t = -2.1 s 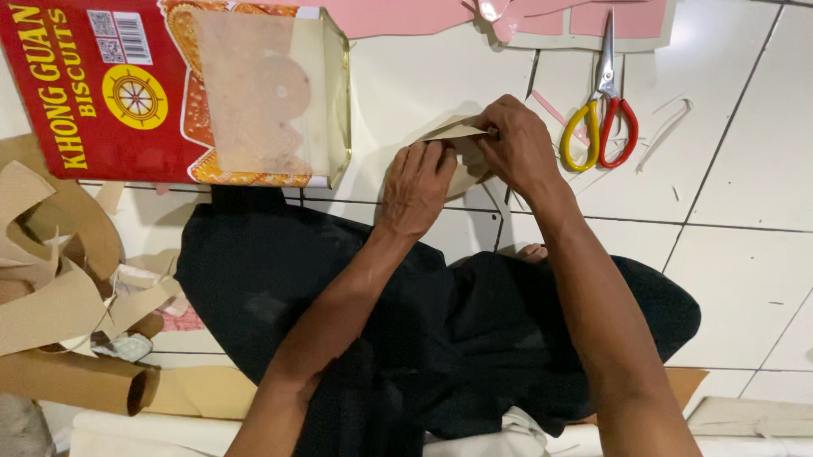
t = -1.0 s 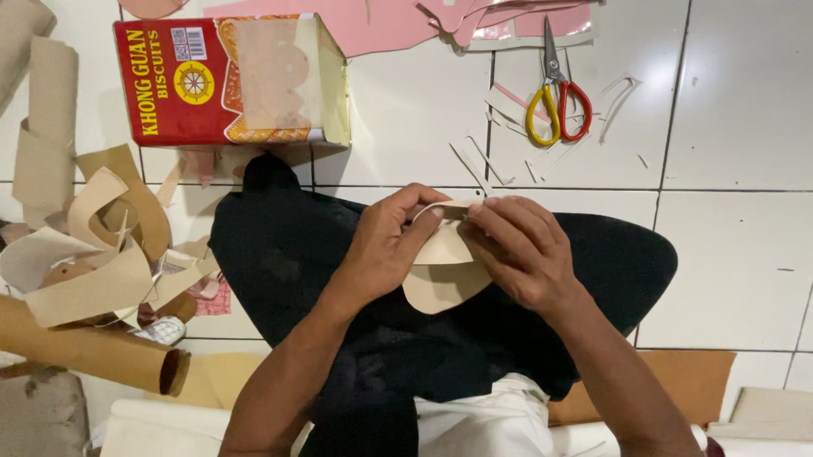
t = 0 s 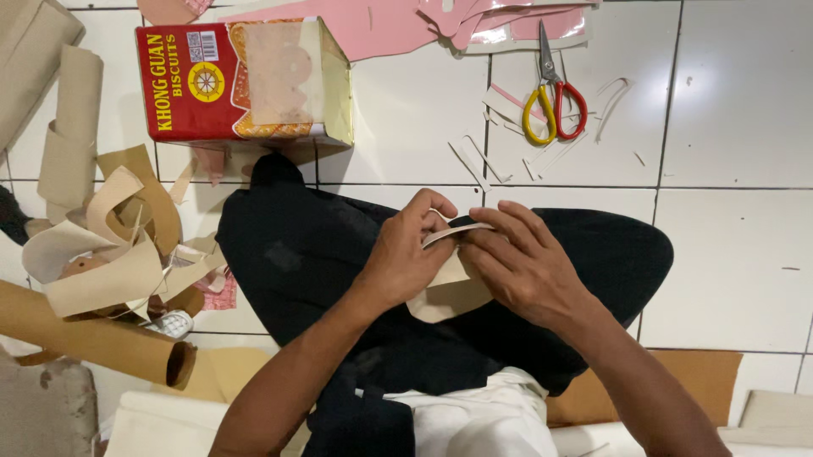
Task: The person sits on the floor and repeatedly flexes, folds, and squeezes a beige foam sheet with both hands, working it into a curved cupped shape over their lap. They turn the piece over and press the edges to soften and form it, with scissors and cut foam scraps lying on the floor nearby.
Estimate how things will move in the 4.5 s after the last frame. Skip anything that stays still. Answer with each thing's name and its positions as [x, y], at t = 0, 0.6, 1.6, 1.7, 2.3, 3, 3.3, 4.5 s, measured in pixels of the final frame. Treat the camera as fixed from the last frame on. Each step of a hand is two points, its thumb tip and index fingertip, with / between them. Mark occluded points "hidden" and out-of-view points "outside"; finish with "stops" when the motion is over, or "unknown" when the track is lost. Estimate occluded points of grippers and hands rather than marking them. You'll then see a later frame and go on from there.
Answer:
beige foam sheet with oval opening: [450, 274] [444, 290] [446, 211] [453, 211] [469, 200] [470, 215] [442, 223] [404, 268]
left hand: [458, 235]/[453, 213] [437, 245]/[447, 237] [428, 218]/[431, 209] [431, 218]/[436, 205] [430, 220]/[432, 203] [432, 230]/[435, 207] [442, 244]/[436, 219] [430, 245]/[426, 226]
right hand: [479, 256]/[467, 246] [460, 238]/[457, 227] [468, 260]/[479, 252] [456, 252]/[456, 237] [450, 214]/[451, 201] [478, 236]/[493, 216] [482, 234]/[493, 213] [452, 256]/[466, 236]

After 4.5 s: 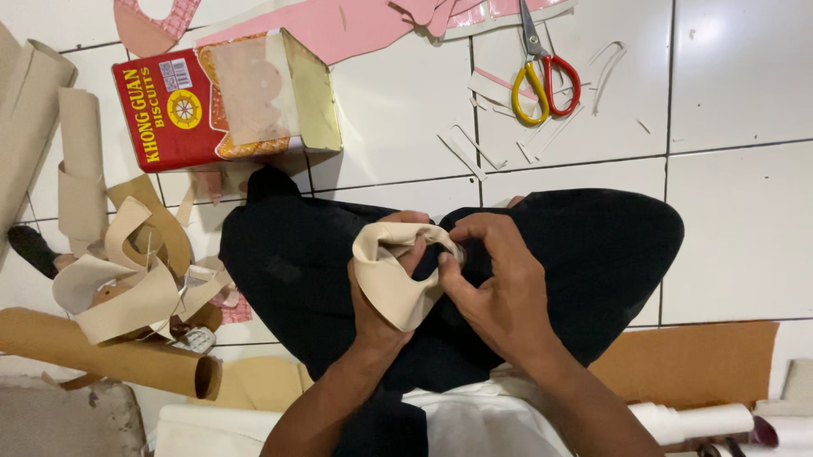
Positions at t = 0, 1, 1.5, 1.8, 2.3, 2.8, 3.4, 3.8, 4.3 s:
beige foam sheet with oval opening: [400, 269] [445, 299] [450, 311] [450, 289] [426, 224] [418, 232] [408, 235] [406, 249] [399, 250]
left hand: [425, 243]/[419, 224] [430, 272]/[434, 248] [426, 284]/[434, 256] [431, 276]/[431, 248] [410, 247]/[407, 231] [362, 279]/[381, 241] [417, 289]/[422, 266] [410, 284]/[424, 268] [414, 283]/[426, 263]
right hand: [446, 253]/[458, 231] [458, 267]/[465, 247] [461, 277]/[462, 261] [463, 275]/[461, 257] [443, 278]/[464, 259] [463, 299]/[470, 280] [453, 300]/[463, 283] [444, 296]/[461, 274] [443, 294]/[461, 264]

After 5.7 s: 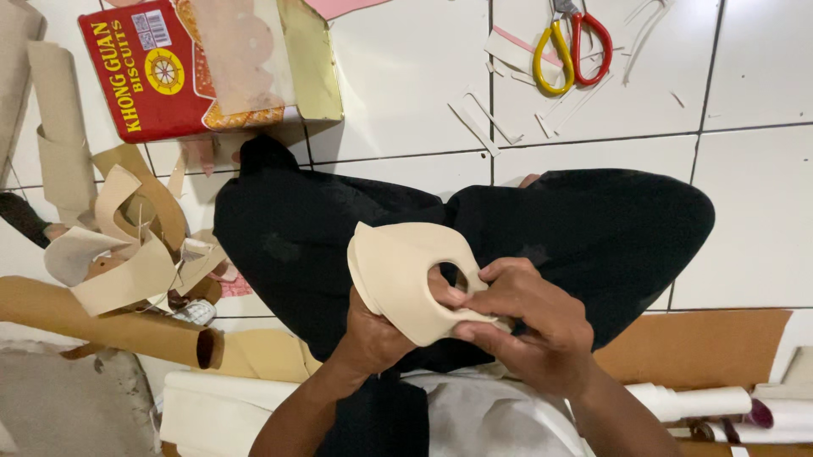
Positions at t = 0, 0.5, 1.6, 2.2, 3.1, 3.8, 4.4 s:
beige foam sheet with oval opening: [413, 279] [414, 279] [481, 221] [450, 243] [458, 247] [486, 263] [485, 264]
left hand: [453, 327]/[450, 295] [458, 306]/[461, 288] [424, 278]/[436, 255] [416, 274]/[427, 257] [430, 297]/[430, 269] [470, 292]/[472, 274] [479, 299]/[482, 287]
right hand: [456, 333]/[465, 304] [468, 333]/[478, 292] [482, 288]/[505, 264] [480, 285]/[501, 260] [480, 288]/[485, 268] [491, 287]/[489, 264] [492, 302]/[497, 286]

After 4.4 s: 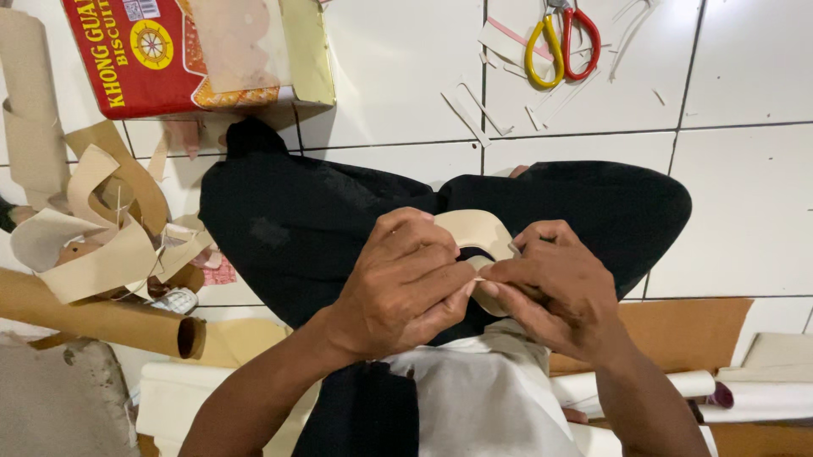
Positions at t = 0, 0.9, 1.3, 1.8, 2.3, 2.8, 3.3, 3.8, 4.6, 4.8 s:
beige foam sheet with oval opening: [478, 250] [467, 241] [464, 243] [465, 238] [468, 222] [467, 226] [473, 255] [483, 253] [484, 242] [479, 287]
left hand: [472, 283]/[475, 271] [473, 295]/[475, 275] [471, 295]/[473, 280] [466, 295]/[465, 272] [454, 258]/[448, 242] [485, 297]/[478, 273] [443, 242]/[447, 236] [438, 220]/[442, 211] [468, 301]/[467, 272] [470, 308]/[463, 279]
right hand: [483, 288]/[489, 272] [484, 293]/[490, 273] [479, 293]/[484, 279] [490, 289]/[496, 274] [530, 285]/[487, 248] [517, 263]/[506, 230] [527, 239]/[514, 237] [540, 243]/[524, 249] [497, 313]/[515, 298] [504, 286]/[509, 279]

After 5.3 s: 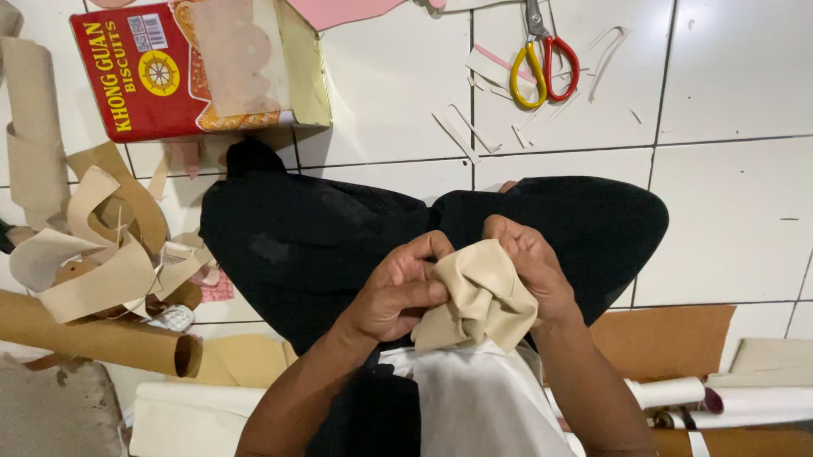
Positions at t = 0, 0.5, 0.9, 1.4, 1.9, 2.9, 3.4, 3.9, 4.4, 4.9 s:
beige foam sheet with oval opening: [476, 298] [473, 267] [476, 259] [454, 238] [461, 232] [469, 214] [485, 212] [470, 220] [472, 217] [457, 236]
left hand: [444, 284]/[448, 268] [444, 221]/[447, 221] [436, 208]/[444, 206] [402, 225]/[425, 210] [416, 220]/[417, 221] [434, 210]/[432, 190] [453, 232]/[443, 196] [443, 210]/[448, 190] [438, 226]/[447, 197] [452, 226]/[439, 217]
right hand: [509, 233]/[499, 251] [456, 263]/[454, 243] [528, 227]/[492, 199] [482, 237]/[479, 225] [516, 211]/[505, 231] [484, 224]/[475, 190] [498, 214]/[483, 189] [481, 230]/[482, 185] [499, 214]/[502, 196] [480, 215]/[474, 190]

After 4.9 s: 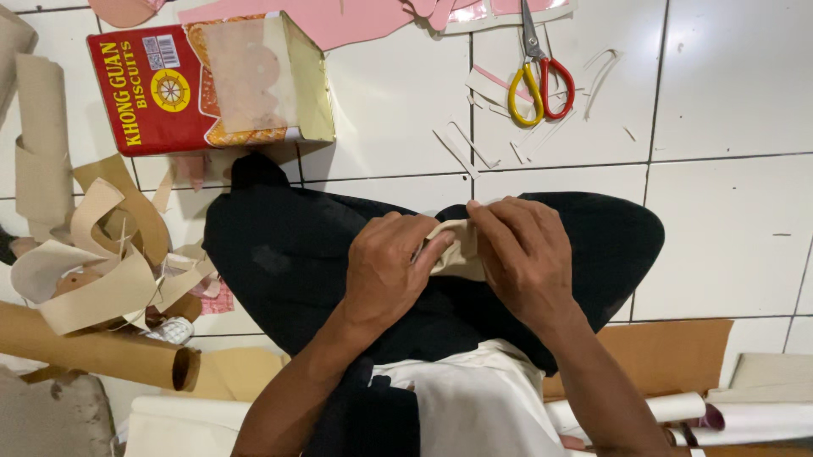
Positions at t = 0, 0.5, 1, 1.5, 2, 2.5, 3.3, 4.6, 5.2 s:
beige foam sheet with oval opening: [457, 249] [459, 224] [483, 218] [491, 215] [461, 226] [470, 240] [491, 217] [482, 209] [462, 222]
left hand: [453, 239]/[439, 230] [442, 229]/[433, 224] [424, 231]/[407, 233] [452, 264]/[441, 241] [412, 229]/[420, 226] [443, 259]/[441, 254] [454, 248]/[448, 228] [469, 266]/[455, 240] [433, 231]/[454, 223]
right hand: [480, 228]/[474, 204] [489, 225]/[504, 217] [478, 259]/[480, 247] [487, 240]/[481, 226] [469, 237]/[468, 219] [493, 234]/[475, 222] [464, 250]/[464, 239] [500, 237]/[493, 215] [487, 252]/[487, 200]

